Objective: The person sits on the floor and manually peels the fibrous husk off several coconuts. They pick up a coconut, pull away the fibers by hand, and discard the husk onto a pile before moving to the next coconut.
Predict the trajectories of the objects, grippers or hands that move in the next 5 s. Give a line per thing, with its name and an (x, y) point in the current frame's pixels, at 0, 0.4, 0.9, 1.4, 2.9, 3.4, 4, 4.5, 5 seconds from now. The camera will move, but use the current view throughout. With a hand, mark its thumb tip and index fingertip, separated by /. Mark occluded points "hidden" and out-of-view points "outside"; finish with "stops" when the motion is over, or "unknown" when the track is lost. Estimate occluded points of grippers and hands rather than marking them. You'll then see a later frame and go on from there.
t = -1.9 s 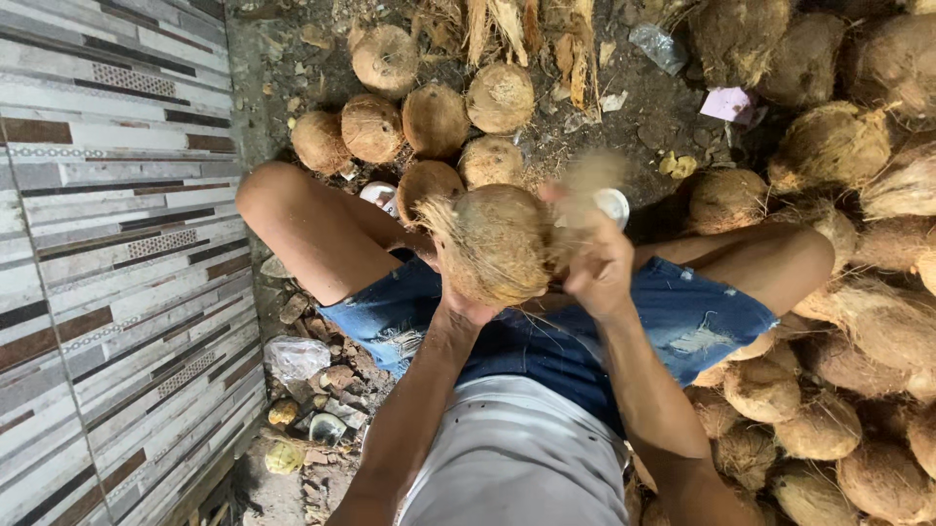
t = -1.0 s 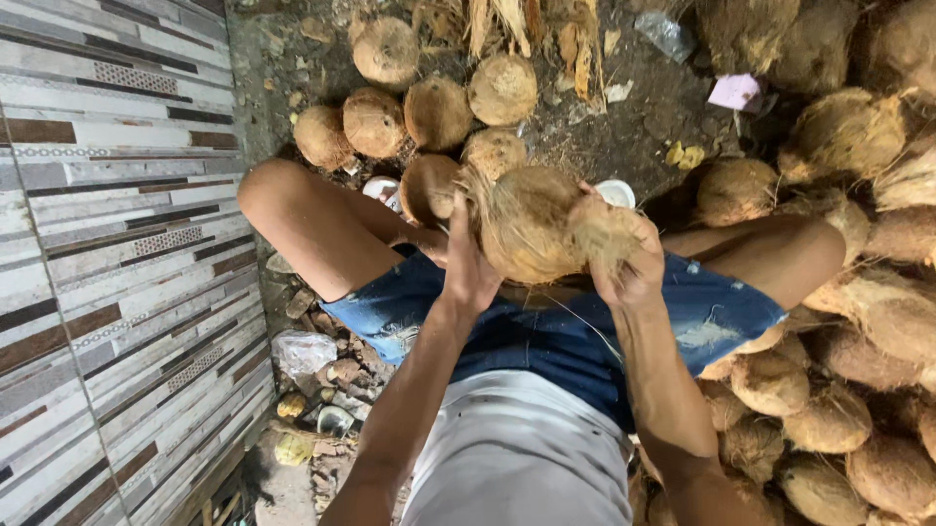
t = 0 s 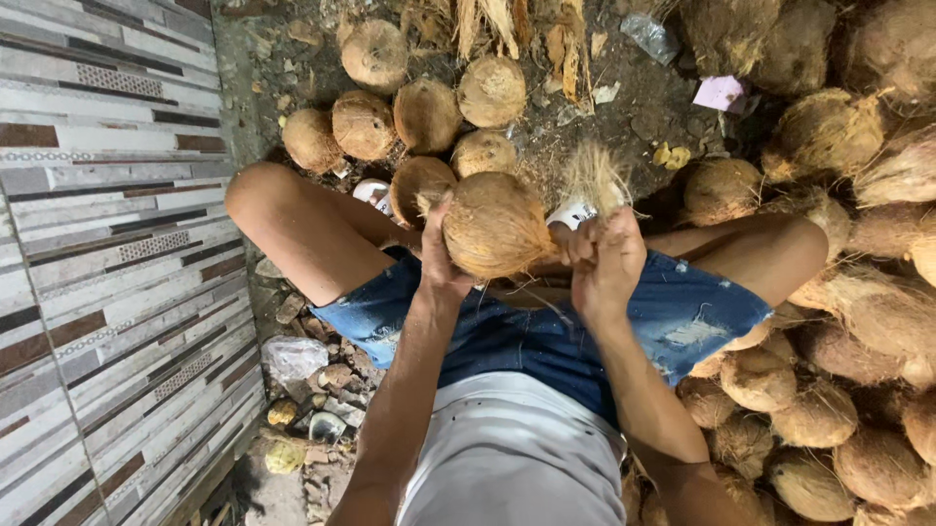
round peeled coconut: (494, 225) (483, 215) (477, 218) (475, 221) (509, 245) (481, 211) (475, 119) (467, 129) (464, 123)
large tuft of husk fibers: (594, 183) (543, 235) (534, 232) (530, 249) (565, 210) (563, 173) (548, 54) outside outside
left hand: (449, 199)/(476, 193) (444, 191)/(454, 183) (450, 188)/(438, 187) (443, 190)/(444, 190) (500, 197)/(482, 197) (462, 163)/(452, 173) (487, 90)/(463, 119) (457, 112)/(449, 131) (453, 93)/(444, 126)
right hand: (620, 234)/(598, 248) (531, 264)/(557, 227) (525, 264)/(551, 253) (534, 268)/(563, 281) (562, 200)/(535, 179) (573, 181)/(557, 184) (545, 65)/(533, 74) outside (452, 8)/outside

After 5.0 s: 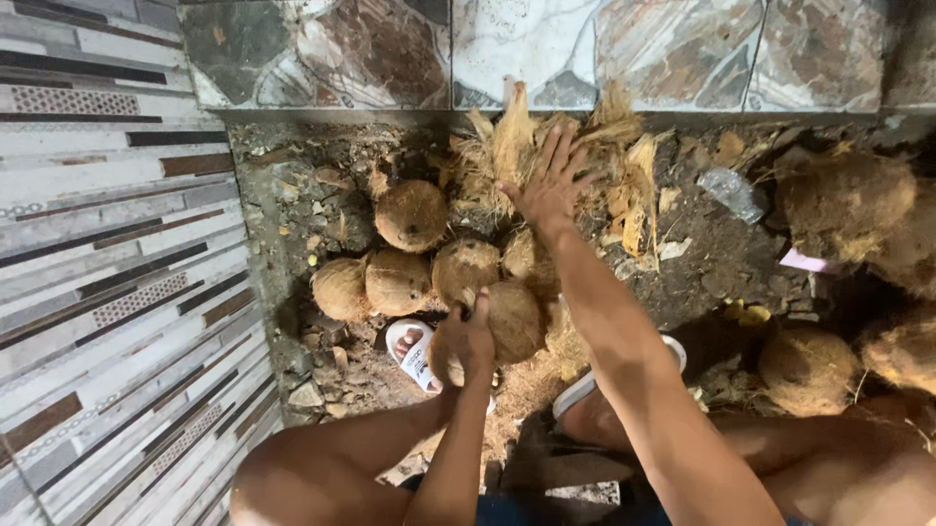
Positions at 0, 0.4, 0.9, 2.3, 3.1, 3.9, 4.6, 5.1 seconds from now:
round peeled coconut: (506, 321) (508, 327) (532, 378) outside outside outside outside outside
large tuft of husk fibers: (553, 143) (588, 180) hidden hidden hidden hidden hidden hidden
left hand: (494, 294)/(482, 314) (502, 302)/(480, 310) (519, 363)/(483, 344) outside/(535, 496) outside/(518, 488) outside/(525, 517) outside/(494, 515) outside/(484, 499)
right hand: (493, 182)/(558, 128) (528, 241)/(626, 152) (516, 443)/(569, 362) outside outside outside outside outside

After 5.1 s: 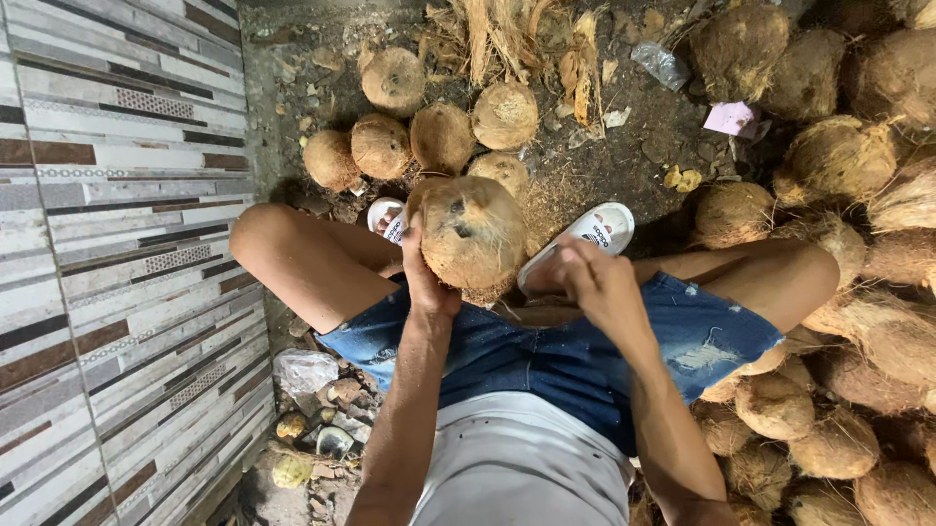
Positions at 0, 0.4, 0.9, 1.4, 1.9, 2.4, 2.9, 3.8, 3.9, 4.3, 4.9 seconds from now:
round peeled coconut: (472, 234) (524, 265) (530, 270) (497, 258) (486, 257) (487, 245) (497, 249) (493, 241) (490, 241) (484, 240) (545, 214)
small wisp of husk fibers: hidden hidden hidden (648, 233) (571, 169) (522, 128) hidden hidden hidden hidden hidden
left hand: (415, 210)/(450, 201) (490, 227)/(517, 221) (487, 229)/(523, 227) (449, 239)/(473, 234) (444, 231)/(463, 231) (444, 215)/(473, 224) (465, 231)/(481, 228) (445, 215)/(478, 228) (442, 210)/(476, 221) (456, 220)/(478, 219) (534, 188)/(519, 187)
right hand: (570, 265)/(555, 246) (585, 276)/(534, 219) (648, 240)/(597, 264) (688, 210)/(657, 193) (544, 211)/(527, 221) (523, 111)/(513, 121) outside/(498, 12) unknown

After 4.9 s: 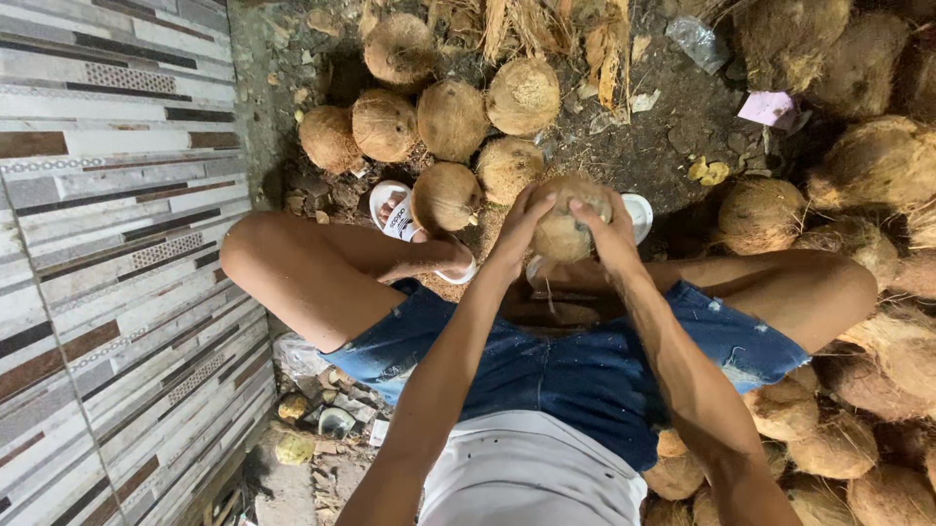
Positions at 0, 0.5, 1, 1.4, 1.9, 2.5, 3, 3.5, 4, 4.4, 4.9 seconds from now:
round peeled coconut: (567, 218) (567, 181) (439, 111) (392, 131) (401, 140) (409, 143) (411, 139) (407, 150) stops
left hand: (560, 195)/(540, 186) (532, 157)/(525, 161) (422, 107)/(404, 107) (385, 126)/(364, 138) (388, 128)/(361, 145) (402, 118)/(364, 137) (413, 148)/(383, 162) (444, 166)/(410, 192) (531, 137)/(532, 153) (720, 77)/(696, 97) outside
right hand: (567, 205)/(592, 191) (553, 167)/(598, 148) (427, 139)/(465, 90) (396, 164)/(401, 97) (383, 151)/(401, 100) (406, 171)/(432, 121) (538, 210)/(537, 189) (831, 294)/(839, 246) outside (914, 95)/outside outside

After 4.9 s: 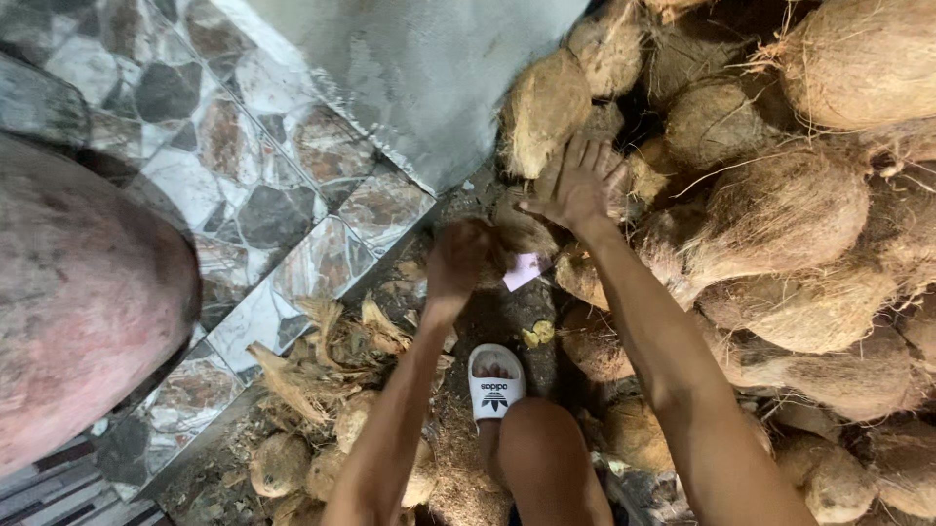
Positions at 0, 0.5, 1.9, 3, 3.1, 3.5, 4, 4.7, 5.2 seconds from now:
elongated shaggy coconut: (546, 111) (546, 105) (567, 118) (548, 162) (551, 166) (487, 254) (403, 509) outside outside
left hand: (480, 238)/(479, 236) (554, 117)/(507, 114) (594, 106)/(533, 74) (583, 101)/(553, 106) (580, 124)/(533, 101) (483, 286)/(421, 228) outside outside outside
right hand: (517, 219)/(575, 142) (522, 188)/(564, 96) (545, 167)/(619, 107) (590, 156)/(584, 137) (586, 160)/(584, 138) (549, 256)/(552, 185) outside/(421, 502) outside outside

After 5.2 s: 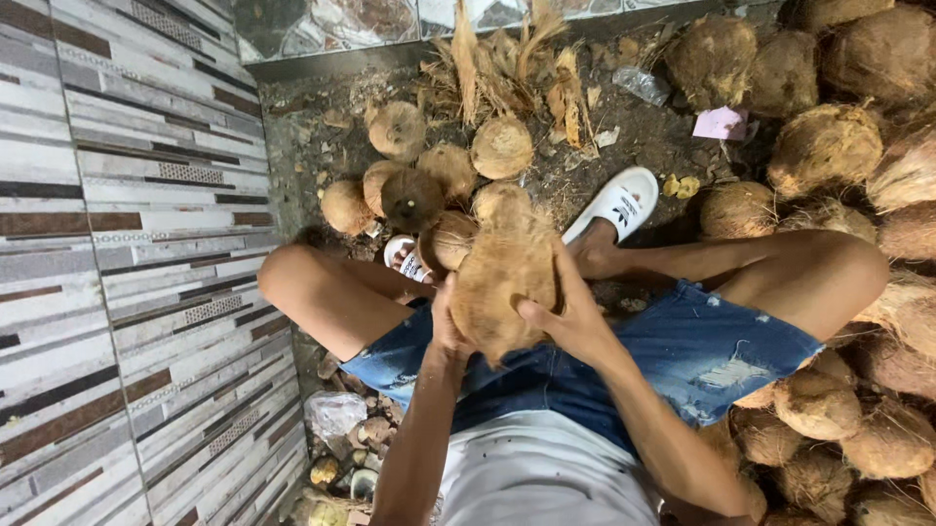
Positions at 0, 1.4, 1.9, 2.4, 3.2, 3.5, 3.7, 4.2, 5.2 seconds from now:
elongated shaggy coconut: (505, 275) (519, 301) (517, 305) (522, 307) (517, 310) (514, 314) (517, 310) (491, 286) (499, 281)
left hand: (450, 274)/(490, 255) (471, 316)/(497, 288) (470, 316)/(505, 286) (473, 307)/(511, 278) (453, 325)/(494, 308) (445, 325)/(489, 313) (443, 313)/(488, 303) (451, 269)/(499, 268) (475, 300)/(464, 263)
right hand: (518, 304)/(544, 238) (544, 274)/(527, 262) (557, 278)/(553, 309) (570, 283)/(546, 292) (547, 273)/(528, 297) (560, 287)/(558, 324) (599, 269)/(595, 301) (558, 230)/(545, 215) (527, 262)/(526, 243)

